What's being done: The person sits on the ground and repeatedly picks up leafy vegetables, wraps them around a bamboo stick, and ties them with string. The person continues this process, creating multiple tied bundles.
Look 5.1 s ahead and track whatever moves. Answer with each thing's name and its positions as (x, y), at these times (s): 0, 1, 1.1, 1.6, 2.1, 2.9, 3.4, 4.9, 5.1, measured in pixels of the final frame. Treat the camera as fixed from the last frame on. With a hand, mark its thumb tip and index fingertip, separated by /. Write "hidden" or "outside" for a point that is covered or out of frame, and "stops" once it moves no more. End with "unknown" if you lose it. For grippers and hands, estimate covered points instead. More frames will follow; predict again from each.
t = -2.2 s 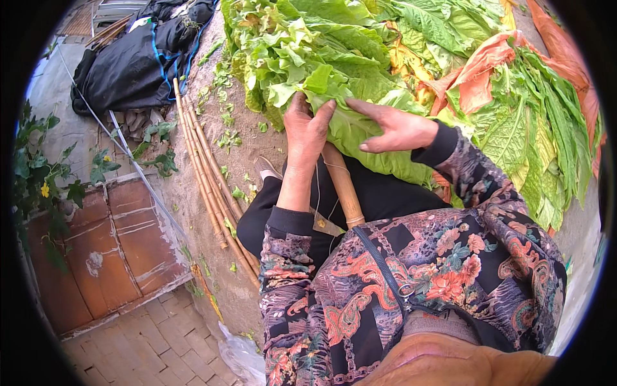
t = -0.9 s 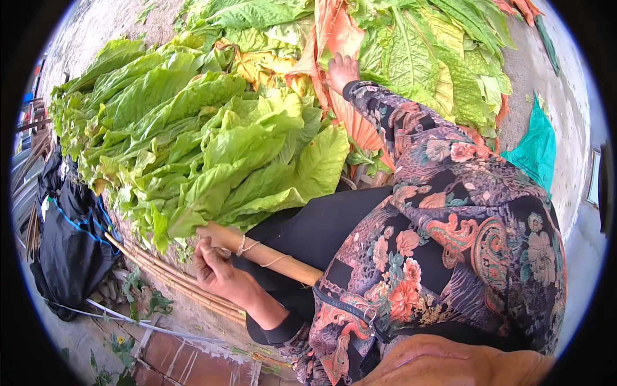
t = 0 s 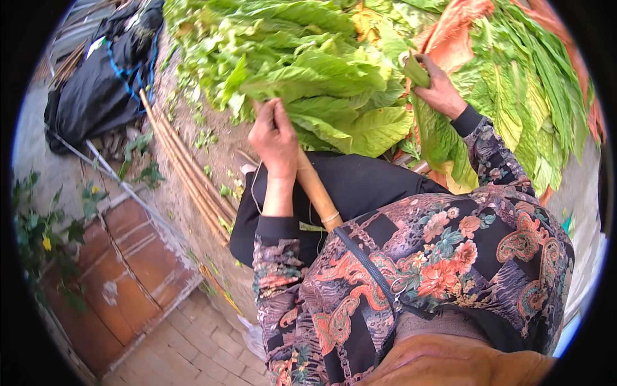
thick bamboo pole: (310, 181) (289, 184) (289, 188) (278, 194) (278, 194) (278, 194) (278, 194) (261, 208) (271, 191)
white string: (255, 183) (292, 147) (290, 154) (308, 153) (289, 150) (282, 150) (284, 134) (280, 195) (273, 221)
bunch of green leaves: (439, 130) (335, 120) (330, 131) (317, 131) (326, 123) (320, 115) (290, 118) stops
left hand: (277, 105)/(277, 101) (304, 140)/(304, 147) (303, 148)/(292, 154) (238, 114)/(243, 115) (299, 170)/(296, 178) (288, 164)/(289, 163) (281, 146)/(282, 142) (311, 240)/(309, 224) (290, 290)/(279, 264)
right hand: (419, 82)/(419, 57) (297, 107)/(291, 95) (297, 124)/(287, 112) (290, 123)/(292, 115) (279, 97)/(272, 87) (288, 104)/(280, 90) (302, 125)/(298, 121) (279, 152)/(276, 153) (289, 146)/(286, 146)

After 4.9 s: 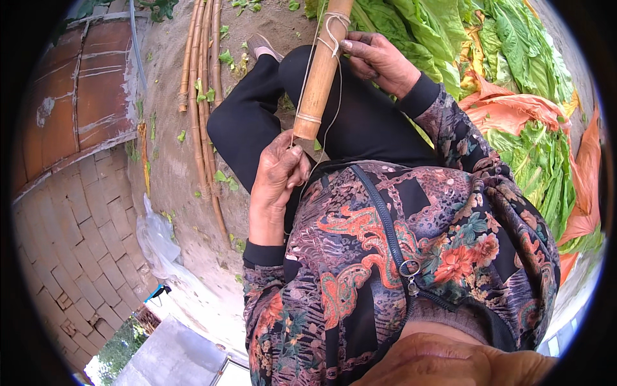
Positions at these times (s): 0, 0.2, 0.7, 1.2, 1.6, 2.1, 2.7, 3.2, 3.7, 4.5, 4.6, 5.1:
thick bamboo pole: (324, 63) (334, 62) (338, 57) (345, 48) (358, 56) (363, 72) stops
white string: (307, 82) (280, 100) (240, 125) (312, 80) (328, 104) (293, 51) (359, 43) (368, 46) (361, 50) (356, 53) (355, 52) (363, 50)
left hand: (302, 148)/(306, 132) (249, 188)/(248, 150) (145, 213)/(139, 205) (306, 106)/(297, 86) (301, 130)/(304, 126) (246, 77)/(243, 64) (348, 39)/(349, 32) (359, 46)/(361, 40) (343, 50)/(352, 40) (333, 67)/(344, 45) (332, 67)/(342, 46) (353, 58)/(356, 45)
right hand: (346, 45)/(334, 45) (352, 50)/(342, 49) (351, 50)/(342, 49) (364, 40)/(354, 39) (374, 49)/(363, 47) (408, 54)/(403, 46) (381, 50)/(381, 44) (385, 57)/(385, 48) (385, 63)/(384, 51) (378, 60)/(369, 59) (378, 55)/(364, 59) (376, 58)/(373, 50)

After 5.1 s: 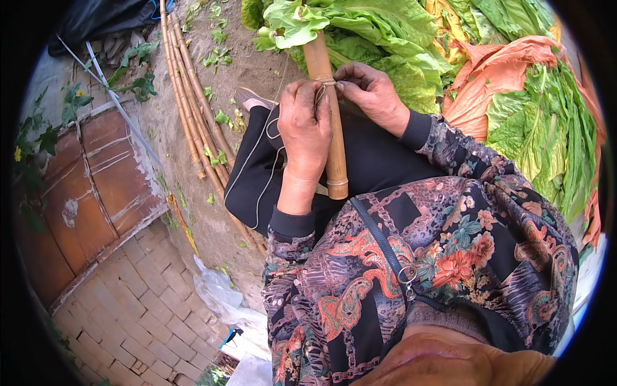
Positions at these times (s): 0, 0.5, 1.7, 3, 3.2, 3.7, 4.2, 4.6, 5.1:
white string: (325, 84) (311, 89) (302, 90) (274, 122) (268, 114) (278, 128) (283, 108) (288, 99) (313, 39)
bunch of yellow-green leaves: hidden (534, 143) (496, 147) (424, 86) (391, 75) (372, 61) (375, 48) (390, 42) (378, 20)
bunch of green leaves: hidden hidden hidden hidden hidden hidden (516, 142) (516, 142) (506, 133)
left hand: (319, 97)/(315, 84) (300, 98)/(298, 92) (314, 105)/(310, 98) (389, 81)/(392, 66) (349, 69)/(342, 49) (348, 80)/(345, 71) (283, 52)/(288, 48) (264, 20)/(265, 13) (318, 56)/(316, 49)
right hand: (340, 85)/(335, 78) (333, 91)/(333, 81) (530, 129)/(539, 132) (430, 82)/(410, 49) (379, 99)/(371, 62) (365, 49)/(355, 28) (324, 60)/(317, 44) (304, 14)/(315, 12) (517, 103)/(529, 110)

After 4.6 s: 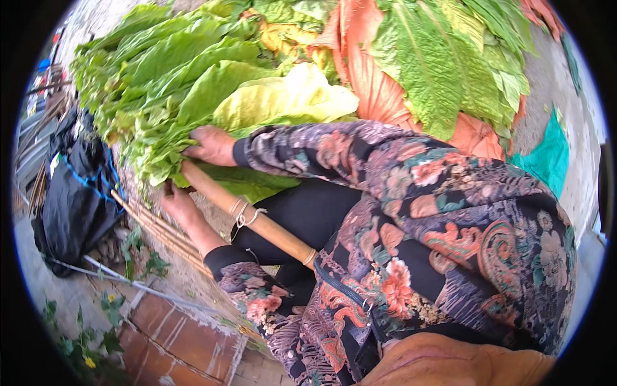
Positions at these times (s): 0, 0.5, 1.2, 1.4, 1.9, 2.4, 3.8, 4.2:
white string: (241, 217) (204, 191) (199, 187) (246, 306) (223, 234) (234, 226) (251, 227) (218, 199)
bunch of yellow-green leaves: (265, 111) (243, 110) stops
bunch of green leaves: (429, 72) (415, 63) (406, 97) (328, 126) (257, 172) (264, 154) (294, 114) (294, 150)
bunch of green leaves: hidden hidden (394, 22) (394, 22) (394, 22) (394, 22) (394, 22) (421, 65)
left hand: (179, 185)/(177, 177) (216, 200)/(213, 193) (221, 191)/(211, 187) (243, 167)/(222, 150) (204, 178)/(218, 156) (204, 157)/(226, 146) (188, 203)/(188, 197) (235, 197)/(238, 203)
right hand: (194, 162)/(200, 150) (399, 30)/(412, 24) (379, 55)/(358, 46) (300, 100)/(274, 104) (279, 131)/(247, 127) (268, 142)/(225, 142) (232, 191)/(222, 185) (409, 34)/outside

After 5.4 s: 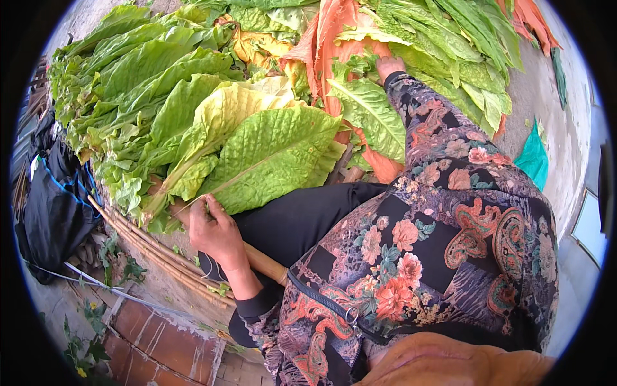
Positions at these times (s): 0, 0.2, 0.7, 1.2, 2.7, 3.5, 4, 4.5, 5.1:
white string: (189, 205) (192, 212) (189, 212) (191, 203) (232, 195) (223, 211) (216, 198) (206, 169) (228, 248)
bunch of yellowish leaves: (415, 53) (415, 57) (407, 64) (421, 71) (242, 127) (225, 134) stops
bunch of green leaves: (371, 114) (371, 114) (371, 114) (371, 114) (371, 114) (371, 114) (390, 103) (303, 170) (251, 204)
left hand: (209, 199)/(206, 198) (210, 203)/(206, 202) (210, 199)/(207, 198) (218, 192)/(210, 191) (251, 199)/(252, 194) (246, 209)/(249, 205) (241, 194)/(245, 190) (274, 172)/(231, 143) (231, 180)/(217, 171)
right hand: (378, 78)/(381, 64) (385, 78)/(384, 61) (391, 33)/(386, 27) (393, 57)/(390, 50) (223, 145)/(214, 131) (398, 33)/(398, 26) (367, 104)/(370, 93) (321, 156)/(308, 143) (271, 184)/(251, 162)

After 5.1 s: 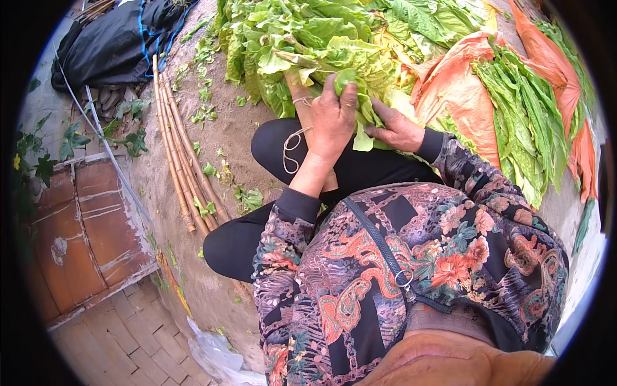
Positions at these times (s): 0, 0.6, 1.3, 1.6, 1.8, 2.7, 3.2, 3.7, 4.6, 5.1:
white string: (292, 145) (286, 201) (287, 177) (291, 159) (310, 145) (322, 122) (325, 106) (329, 97) (325, 108) (280, 143)
bunch of green leaves: (371, 111) (358, 125) (338, 131) (341, 136) (349, 140) (379, 143) (379, 143) (379, 143) hidden hidden
bunch of green leaves: hidden hidden hidden hidden hidden (479, 175) (442, 135) (400, 118) (390, 132) (336, 120)
left hand: (361, 87)/(346, 78) (312, 121)/(291, 99) (281, 160)/(279, 157) (258, 122)/(261, 117) (251, 128)/(247, 128) (349, 135)/(351, 134) (364, 125)/(354, 113) (372, 125)/(363, 100) (359, 137)/(359, 126) (262, 112)/(265, 113)
right hand: (365, 129)/(361, 103) (362, 119)/(345, 104) (298, 110)/(291, 103) (307, 128)/(301, 127) (313, 128)/(309, 123) (430, 144)/(437, 127) (438, 139)/(434, 123) (401, 128)/(391, 106) (387, 128)/(375, 120) (328, 112)/(315, 103)

